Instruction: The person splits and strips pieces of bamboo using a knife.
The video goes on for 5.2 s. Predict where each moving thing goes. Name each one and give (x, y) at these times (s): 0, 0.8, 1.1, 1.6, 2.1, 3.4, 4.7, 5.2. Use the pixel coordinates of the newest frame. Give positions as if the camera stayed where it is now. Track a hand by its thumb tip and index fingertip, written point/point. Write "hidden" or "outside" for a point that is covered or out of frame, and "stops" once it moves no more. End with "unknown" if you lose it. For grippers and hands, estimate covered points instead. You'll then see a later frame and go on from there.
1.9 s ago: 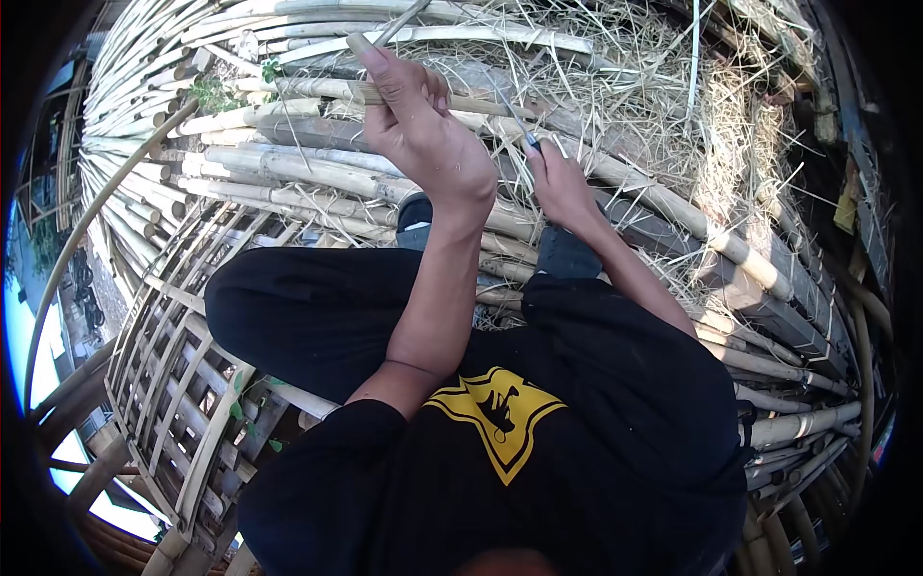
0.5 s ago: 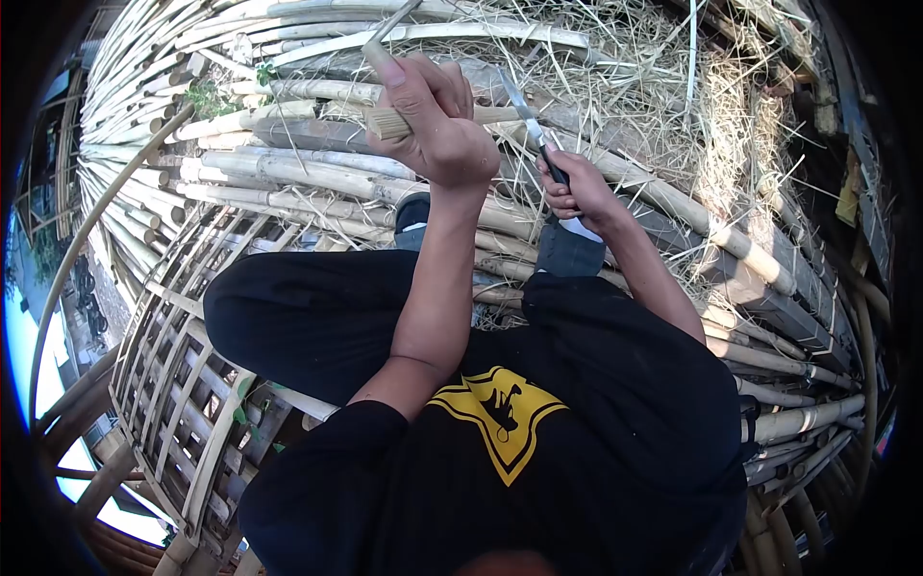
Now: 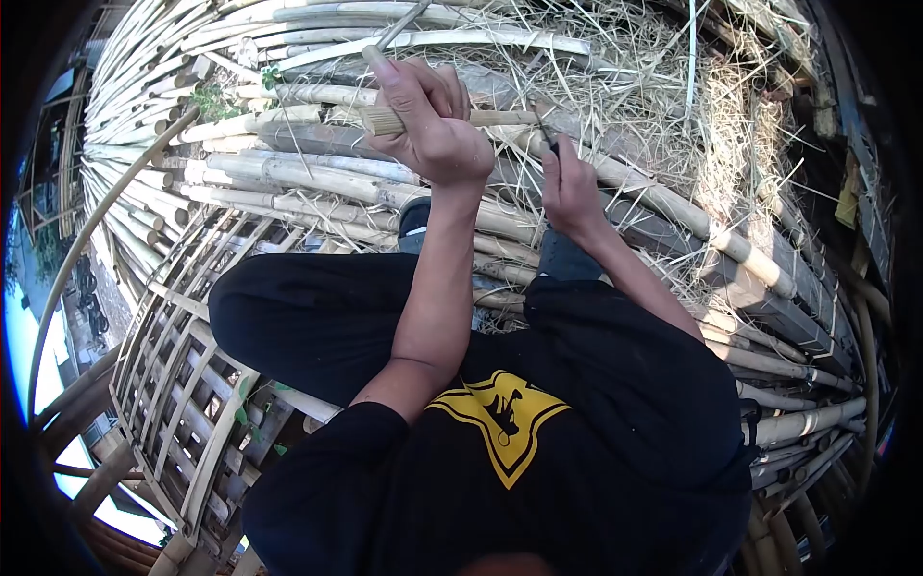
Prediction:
flat bamboo strip: (473, 118) (480, 118) (477, 114) (472, 114) (471, 115) (549, 120) (530, 217) (512, 143)
black-handled knife: (547, 134) (540, 144) (548, 121) (534, 138) (530, 125) (584, 76) (679, 62) (594, 22)
left hand: (380, 67)/(437, 106) (390, 64)/(448, 111) (387, 55)/(437, 104) (382, 53)/(436, 99) (380, 55)/(428, 101) (566, 124)/(577, 141) (540, 217)/(529, 248) (518, 138)/(533, 157)
right hand: (546, 150)/(549, 152) (538, 159)/(551, 171) (550, 131)/(554, 148) (535, 154)/(545, 167) (539, 155)/(548, 154) (603, 110)/(615, 108) (688, 60)/(694, 63) (611, 37)/(634, 45)

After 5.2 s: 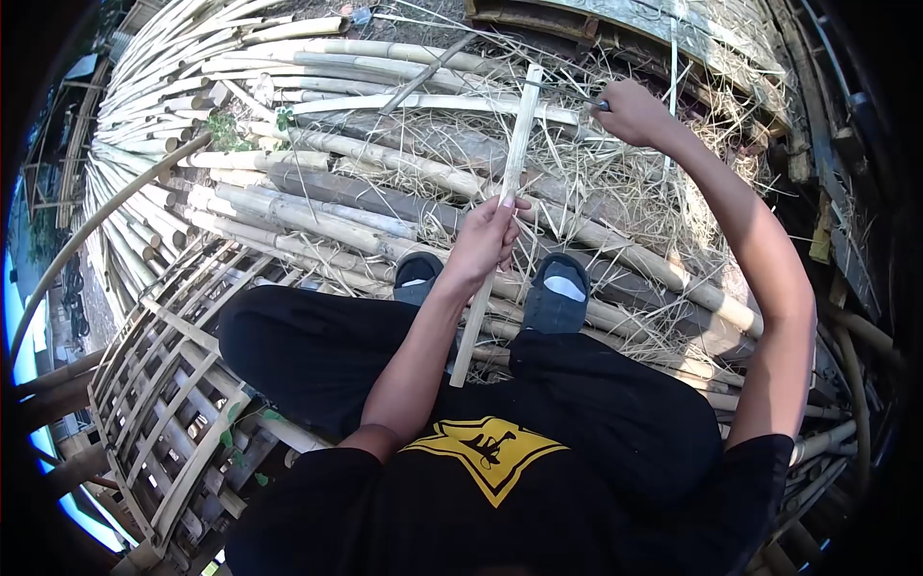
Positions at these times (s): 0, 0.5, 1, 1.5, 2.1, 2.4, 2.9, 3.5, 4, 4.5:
flat bamboo strip: (506, 206) (500, 210) (501, 208) (507, 209) (509, 210) (518, 220) (517, 232) (512, 220) (511, 220) (516, 204)
black-handled knife: (583, 98) (530, 176) (528, 180) (535, 188) (694, 128) (571, 185) (580, 151) (556, 180) (539, 208) (544, 190)
left hand: (512, 201)/(524, 219) (505, 200)/(514, 216) (509, 202)/(516, 217) (513, 202)/(517, 218) (518, 204)/(523, 221) (528, 214)/(536, 226) (528, 223)/(531, 237) (526, 221)/(532, 222) (515, 222)/(515, 227) (515, 215)/(513, 220)
right hand: (597, 111)/(616, 117) (531, 197)/(552, 204) (545, 192)/(558, 194) (556, 197)/(569, 194) (687, 126)/(698, 138) (585, 201)/(591, 208) (598, 168)/(610, 172) (565, 193)/(573, 194) (550, 209)/(563, 204) (559, 176)/(580, 174)

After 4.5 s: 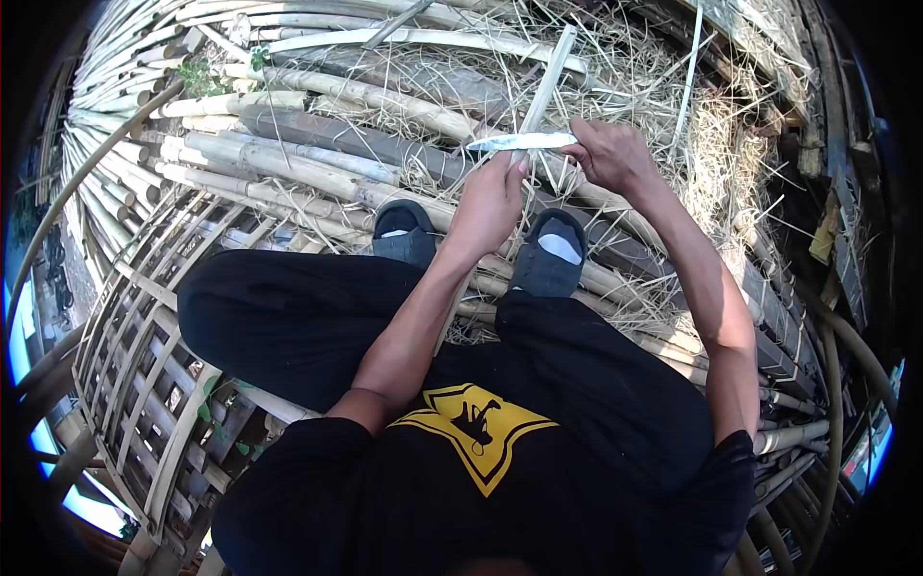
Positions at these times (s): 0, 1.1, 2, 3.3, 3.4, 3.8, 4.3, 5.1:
flat bamboo strip: (516, 156) (511, 173) (525, 170) (521, 204) (529, 207) (529, 196) (520, 183) (489, 177)
black-handled knife: (548, 141) (554, 153) (553, 162) (642, 86) (726, 88) (590, 124) (720, 83) (712, 85)
left hand: (515, 167)/(511, 173) (515, 186)/(510, 189) (524, 189)/(515, 197) (526, 206)/(520, 218) (530, 220)/(525, 236) (529, 195)/(536, 222) (518, 184)/(524, 214) (498, 161)/(513, 187)
right hand: (568, 128)/(590, 129) (567, 162)/(582, 160) (569, 172)/(584, 176) (649, 90)/(657, 110) (728, 89)/(731, 109) (606, 139)/(620, 153) (723, 87)/(719, 101) (708, 100)/(701, 125)

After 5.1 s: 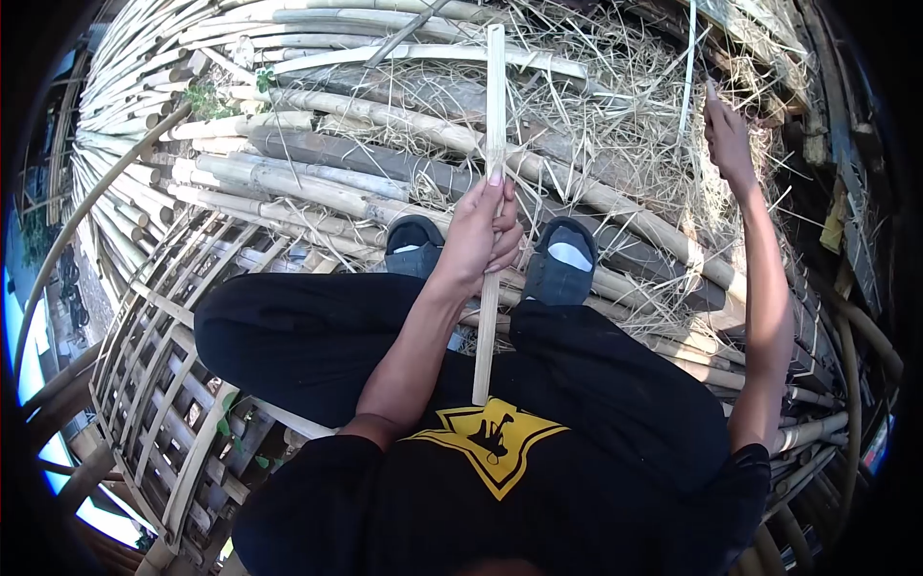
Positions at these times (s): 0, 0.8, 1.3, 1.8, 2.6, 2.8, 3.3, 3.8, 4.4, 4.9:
flat bamboo strip: (493, 190) (434, 157) (511, 164) (514, 192) (515, 207) (527, 201) (521, 204) (528, 210) (520, 195) (525, 200)
black-handled knife: (710, 81) (549, 198) (640, 148) (581, 156) (585, 145) (712, 98) (543, 212) (700, 111) (543, 205) (554, 199)
left hand: (501, 174)/(517, 199) (417, 143)/(430, 137) (486, 182)/(468, 157) (536, 196)/(528, 198) (530, 212)/(514, 213) (537, 213)/(523, 221) (520, 213)/(516, 219) (524, 229)/(512, 230) (529, 212)/(512, 218) (532, 208)/(517, 210)
right hand: (707, 96)/(703, 122) (546, 230)/(558, 233) (660, 157)/(663, 144) (588, 179)/(608, 186) (595, 156)/(609, 172) (709, 109)/(715, 136) (554, 217)/(574, 228) (699, 114)/(706, 143) (560, 216)/(579, 227) (566, 205)/(590, 207)

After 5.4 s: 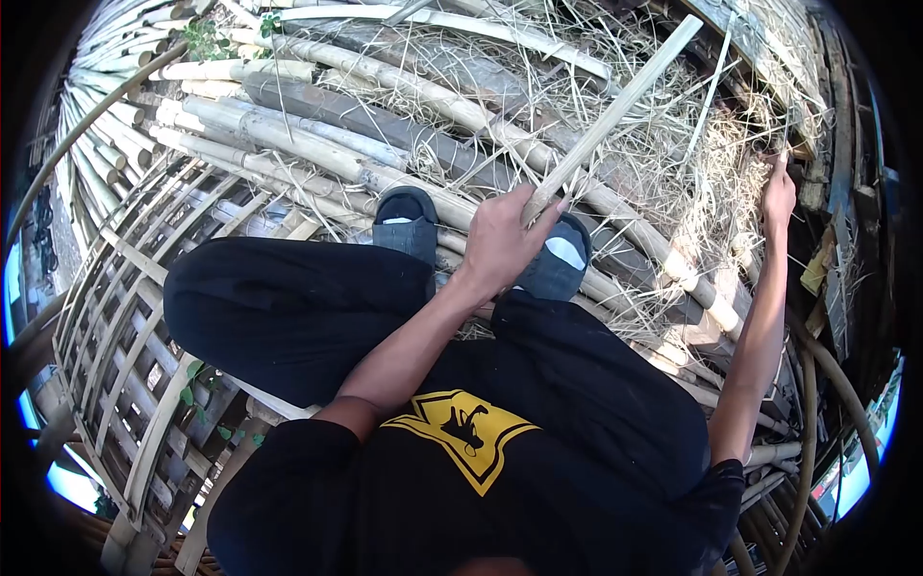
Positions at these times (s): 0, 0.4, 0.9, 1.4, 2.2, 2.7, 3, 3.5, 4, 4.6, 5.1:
flat bamboo strip: (548, 190) (563, 197) (566, 201) (552, 180) (539, 180) (547, 185) (536, 191) (550, 225) (545, 214) (550, 198) (525, 179)
black-handled knife: (786, 141) (672, 130) (654, 136) (571, 177) (555, 187) (697, 133) (559, 184) (700, 118) (661, 130) (636, 139) (557, 165)
left hand: (556, 206)/(533, 209) (562, 205)/(549, 225) (571, 210)/(568, 226) (563, 206)/(558, 205) (543, 230)/(543, 207) (568, 219)/(556, 214) (545, 200)/(536, 205) (553, 239)/(539, 247) (552, 222)/(544, 217) (558, 205)/(554, 210) (531, 184)/(526, 195)
right hand: (779, 154)/(766, 171) (645, 131)/(633, 145) (629, 140)/(624, 156) (570, 198)/(589, 216) (568, 189)/(577, 190) (687, 139)/(689, 157) (577, 199)/(580, 199) (698, 131)/(704, 141) (647, 118)/(614, 125) (608, 134)/(600, 156) (571, 182)/(587, 185)

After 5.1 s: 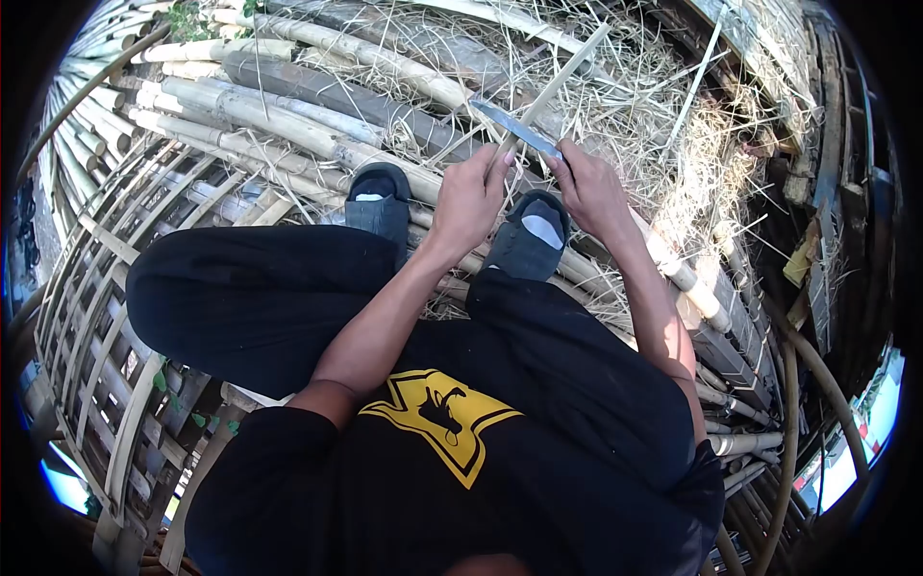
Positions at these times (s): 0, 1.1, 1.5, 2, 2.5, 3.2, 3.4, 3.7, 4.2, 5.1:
flat bamboo strip: (502, 153) (508, 150) (508, 160) (502, 164) (503, 165) (497, 175) (489, 180) (495, 172) (499, 172) (507, 174)
black-handled knife: (535, 140) (538, 139) (533, 147) (633, 80) (527, 148) (596, 90) (748, 128) (609, 123) (530, 171) (552, 147)
left hand: (507, 158)/(502, 169) (512, 146)/(521, 162) (519, 156)/(527, 172) (510, 167)/(515, 181) (514, 169)/(521, 177) (505, 173)/(506, 183) (501, 181)/(506, 190) (500, 164)/(513, 180) (504, 168)/(515, 186) (514, 176)/(521, 191)
right hand: (549, 157)/(566, 161) (555, 155)/(569, 166) (553, 160)/(569, 168) (640, 91)/(645, 119) (543, 162)/(561, 177) (611, 105)/(620, 120) (746, 129)/(741, 148) (615, 139)/(619, 152) (547, 185)/(560, 186) (574, 158)/(589, 173)

